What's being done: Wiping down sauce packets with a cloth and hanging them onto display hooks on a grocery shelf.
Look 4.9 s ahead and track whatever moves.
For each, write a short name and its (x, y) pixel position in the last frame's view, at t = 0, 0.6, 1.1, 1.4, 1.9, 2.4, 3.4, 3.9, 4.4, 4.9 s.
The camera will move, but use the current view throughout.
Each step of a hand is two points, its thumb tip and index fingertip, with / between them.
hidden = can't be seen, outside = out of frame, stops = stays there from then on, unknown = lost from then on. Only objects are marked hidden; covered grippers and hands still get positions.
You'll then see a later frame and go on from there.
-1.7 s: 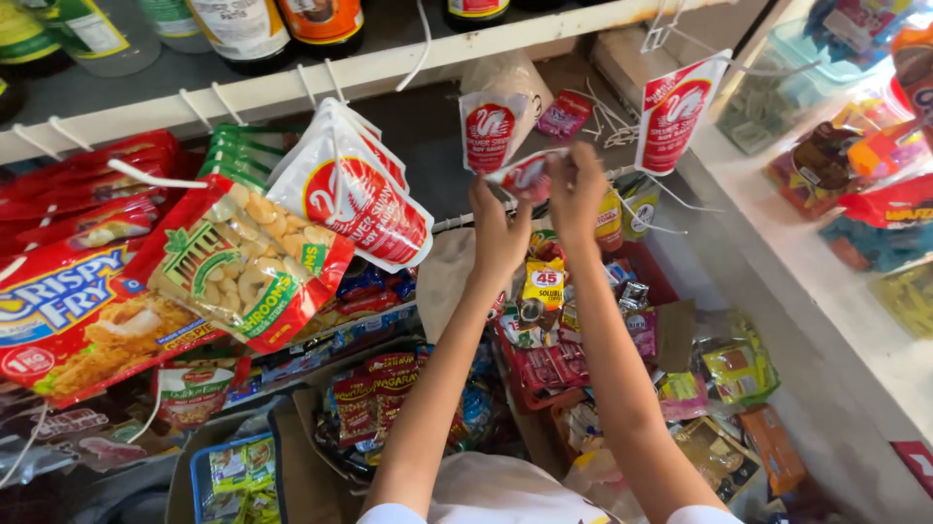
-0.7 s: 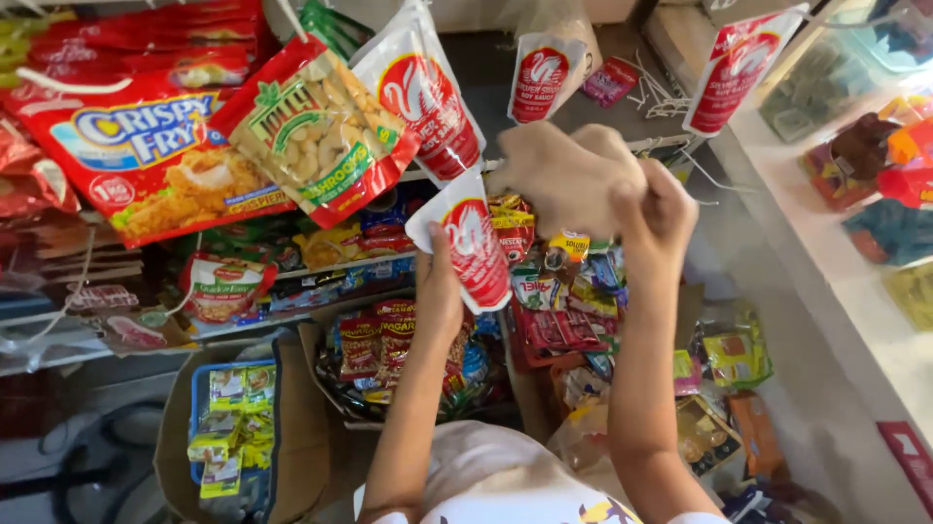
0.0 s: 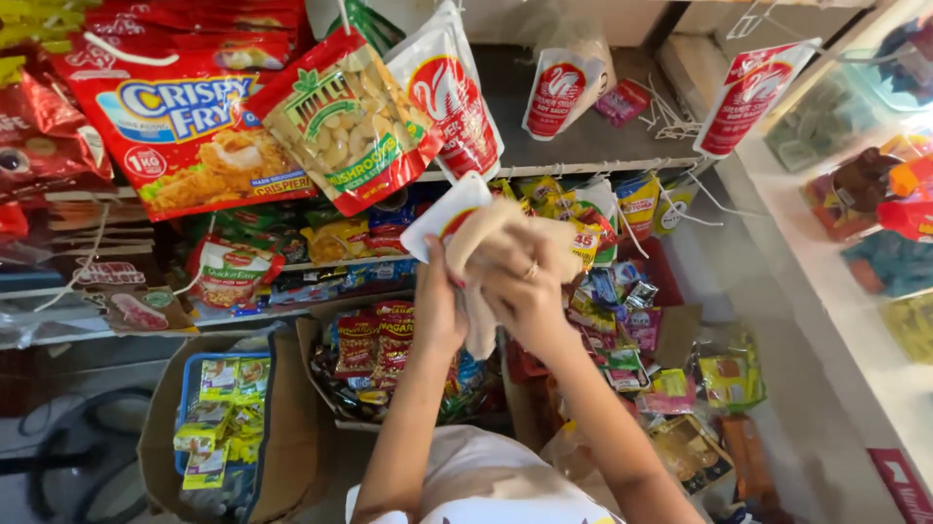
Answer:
red and white soy sauce pouch: (452, 227) (459, 242) (456, 259) (476, 239) (489, 208) (491, 214) (516, 282) (456, 200) (475, 215) (500, 239)
beige cloth: (503, 255) (518, 258) (512, 296) (544, 287) (528, 285) (526, 261) (577, 204) (489, 269) (545, 272) (609, 245)
left hand: (424, 240)/(464, 221) (448, 243)/(482, 226) (398, 242)/(434, 221) (428, 222)/(468, 210) (493, 230)/(510, 215) (492, 246)/(530, 237) (500, 266)/(532, 247) (434, 225)/(509, 215) (434, 204)/(493, 170) (468, 226)/(513, 214)
right hand: (488, 290)/(476, 270) (512, 284)/(507, 246) (495, 308)/(536, 240) (514, 282)/(534, 234) (526, 330)/(534, 299) (490, 320)/(535, 231) (568, 199)/(581, 166) (489, 333)/(501, 305) (528, 317)/(547, 310) (635, 277)/(629, 249)

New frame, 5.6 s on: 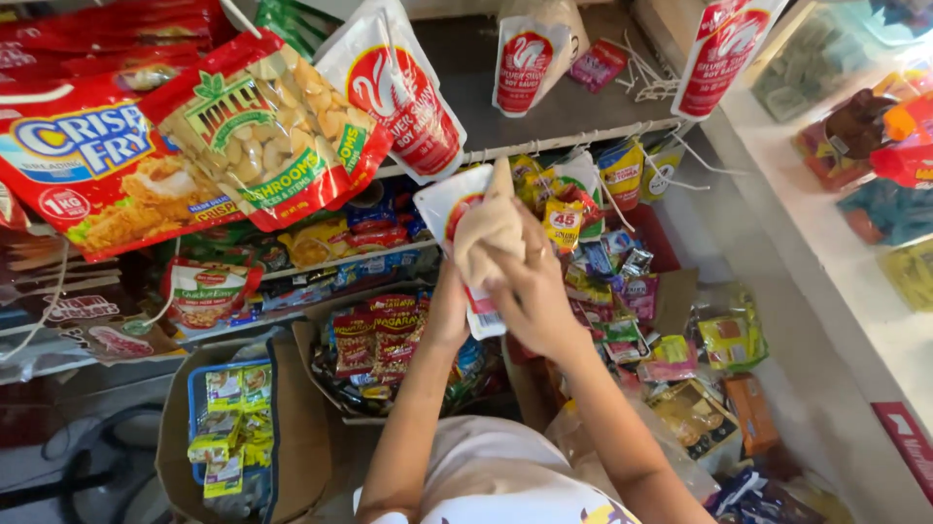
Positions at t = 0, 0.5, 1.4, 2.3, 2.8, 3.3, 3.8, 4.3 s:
red and white soy sauce pouch: (464, 240) (528, 233) (446, 214) (467, 237) (438, 186) (439, 167) (423, 155) (442, 147)
beige cloth: (490, 233) (552, 187) (487, 220) (512, 167) (508, 180) (503, 196) (495, 218) (495, 218)
left hand: (449, 244)/(480, 215) (531, 258)/(491, 201) (429, 223)/(476, 209) (418, 204)/(429, 193) (352, 175)/(377, 133) (347, 150)/(370, 114) (382, 160)/(381, 96) (437, 200)/(418, 138)
right hand: (497, 279)/(483, 237) (540, 233)/(536, 213) (467, 283)/(467, 237) (515, 157)/(497, 154) (430, 89)/(425, 105) (433, 54)/(424, 68) (423, 66)/(421, 83) (417, 71)/(418, 74)

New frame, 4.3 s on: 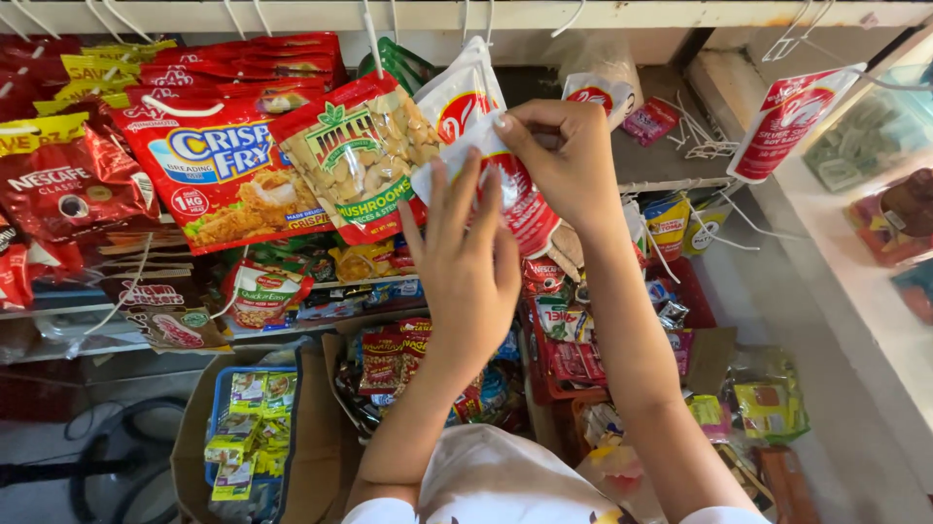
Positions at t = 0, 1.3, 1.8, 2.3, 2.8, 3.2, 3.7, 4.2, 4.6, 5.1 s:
red and white soy sauce pouch: (507, 186) (497, 144) (503, 144) (486, 154) (471, 150) (460, 142) (482, 163) stops
red and white soy sauce pouch: (595, 96) (595, 96) (595, 96) (595, 96) (595, 96) (595, 96) (595, 96) (605, 124) (620, 139) (616, 223)
beige cloth: (566, 250) (566, 250) (566, 250) (566, 250) (566, 250) (566, 250) (566, 250) (566, 250) (566, 250) (678, 192)
left hand: (501, 228)/(495, 175) (534, 210)/(509, 147) (540, 238)/(516, 181) (531, 245)/(505, 178) (540, 232)/(513, 162) (541, 192)/(500, 113) (589, 229)/(580, 165) (608, 153)/(585, 119) (612, 154)/(585, 126) (576, 208)/(588, 233)
right hand: (500, 121)/(499, 124) (503, 131)/(508, 101) (501, 141)/(517, 105) (515, 139)/(522, 125) (519, 143)/(525, 142) (502, 100)/(507, 104) (550, 171)/(546, 164) (627, 141)/(653, 105) (641, 131)/(647, 130) (655, 176)/(637, 187)

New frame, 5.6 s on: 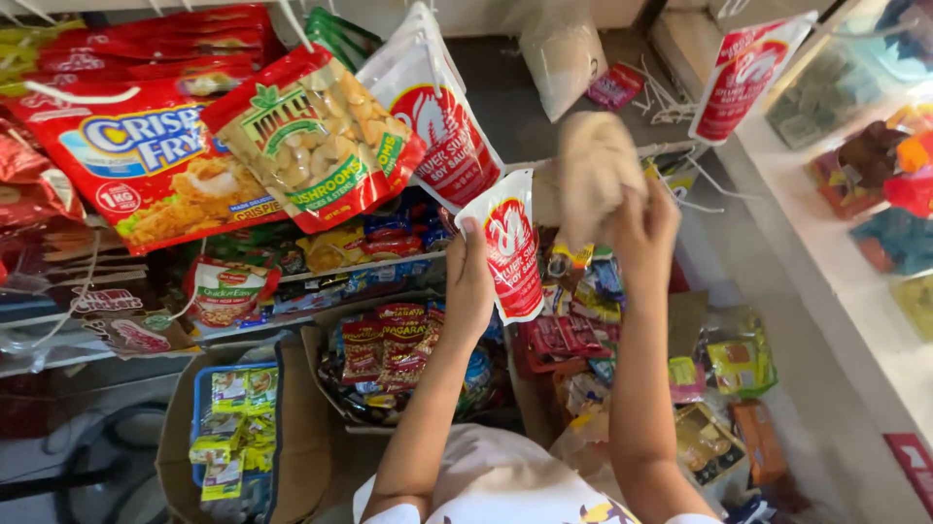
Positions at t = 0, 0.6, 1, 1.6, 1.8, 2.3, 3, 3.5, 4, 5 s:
red and white soy sauce pouch: (507, 245) (516, 271) (475, 236) (475, 269) (495, 291) (454, 285) (439, 257) (476, 281) (491, 296) (459, 250)
beige cloth: (590, 175) (555, 204) (491, 269) (521, 252) (534, 225) (530, 324) (537, 318) (502, 258) (510, 248) (484, 276)
left hand: (468, 222)/(502, 216) (472, 246)/(513, 231) (480, 244)/(488, 196) (447, 238)/(481, 235) (463, 252)/(505, 257) (391, 241)/(440, 235) (400, 254)/(452, 212) (494, 288)/(502, 253) (469, 278)/(510, 246) (407, 258)/(470, 224)
right hand: (626, 192)/(625, 183) (554, 217)/(569, 173) (489, 284)/(497, 234) (524, 266)/(565, 198) (535, 237)/(557, 191) (492, 306)/(492, 268) (546, 315)/(549, 284) (504, 307)/(491, 255) (514, 274)/(503, 244) (479, 320)/(470, 303)

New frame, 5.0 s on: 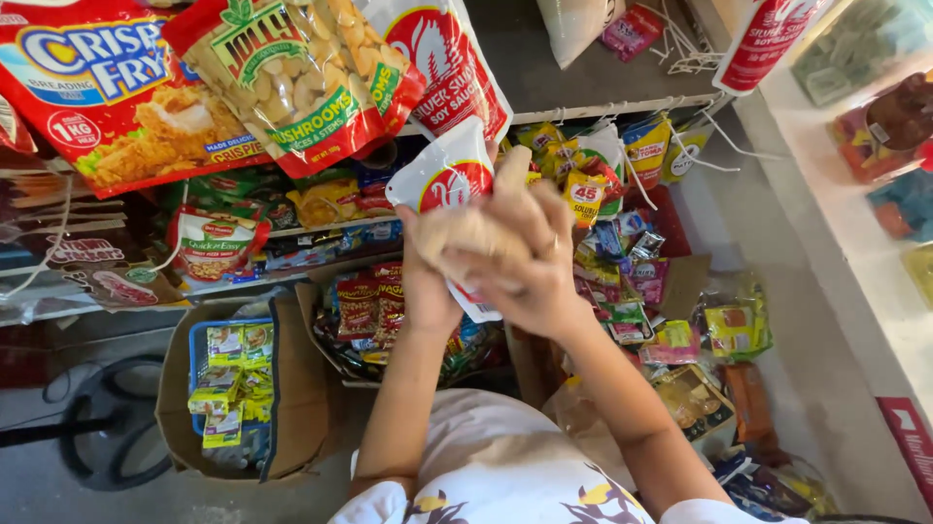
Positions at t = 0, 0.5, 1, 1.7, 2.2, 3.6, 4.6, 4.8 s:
red and white soy sauce pouch: (452, 201) (454, 220) (477, 229) (485, 236) (474, 230) (462, 269) (484, 233) (479, 215)
beige cloth: (478, 233) (499, 252) (527, 310) (600, 246) (514, 191) (482, 209) (528, 217) (528, 217)
left hand: (395, 209)/(464, 175) (385, 198)/(466, 155) (406, 201)/(469, 162) (440, 223)/(490, 184) (441, 228)/(484, 191) (410, 203)/(453, 189) (418, 190)/(437, 191) (405, 175)/(445, 164)
right hand: (471, 276)/(462, 258) (505, 289)/(488, 270) (521, 293)/(540, 277) (603, 255)/(614, 217) (515, 245)/(513, 194) (472, 271)/(457, 232) (536, 172)/(518, 164) (508, 145)/(506, 159)

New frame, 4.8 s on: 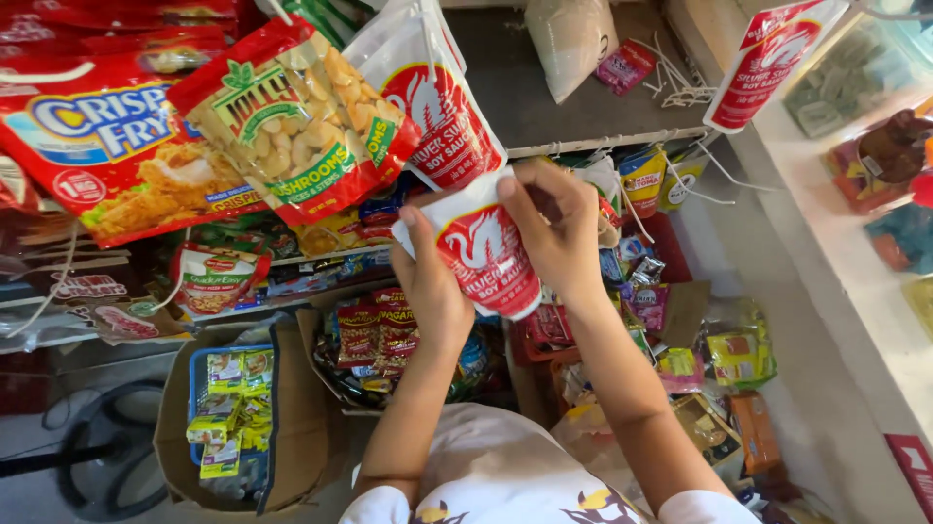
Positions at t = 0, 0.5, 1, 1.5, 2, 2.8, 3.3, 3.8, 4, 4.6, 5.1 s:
red and white soy sauce pouch: (478, 250) (450, 170) (452, 163) (446, 145) (431, 135) (446, 151) stops
red and white soy sauce pouch: (767, 61) (767, 61) (767, 61) (767, 61) (767, 61) (767, 61) (802, 60) (855, 91) (877, 92) (731, 192) (523, 270)
beige cloth: (595, 206) (595, 206) (595, 206) (595, 206) (595, 206) (595, 206) (595, 206) (595, 206) (595, 206) (595, 206) (528, 192)
left hand: (407, 214)/(445, 200) (403, 101)/(407, 134) (398, 98)/(402, 124) (500, 223)/(456, 164) (508, 204)/(444, 143) (607, 213)/(590, 151) (754, 74)/(749, 32) (838, 57)/(826, 52) (861, 51)/(846, 43) (674, 132)/(674, 177) (473, 224)/(474, 266)
right hand: (505, 184)/(503, 196) (444, 79)/(448, 88) (440, 73)/(447, 81) (456, 58)/(458, 60) (474, 68)/(467, 69) (604, 116)/(600, 114) (842, 42)/(835, 27) outside/(898, 50) outside/(919, 32) (771, 111)/(753, 149) (545, 216)/(553, 198)

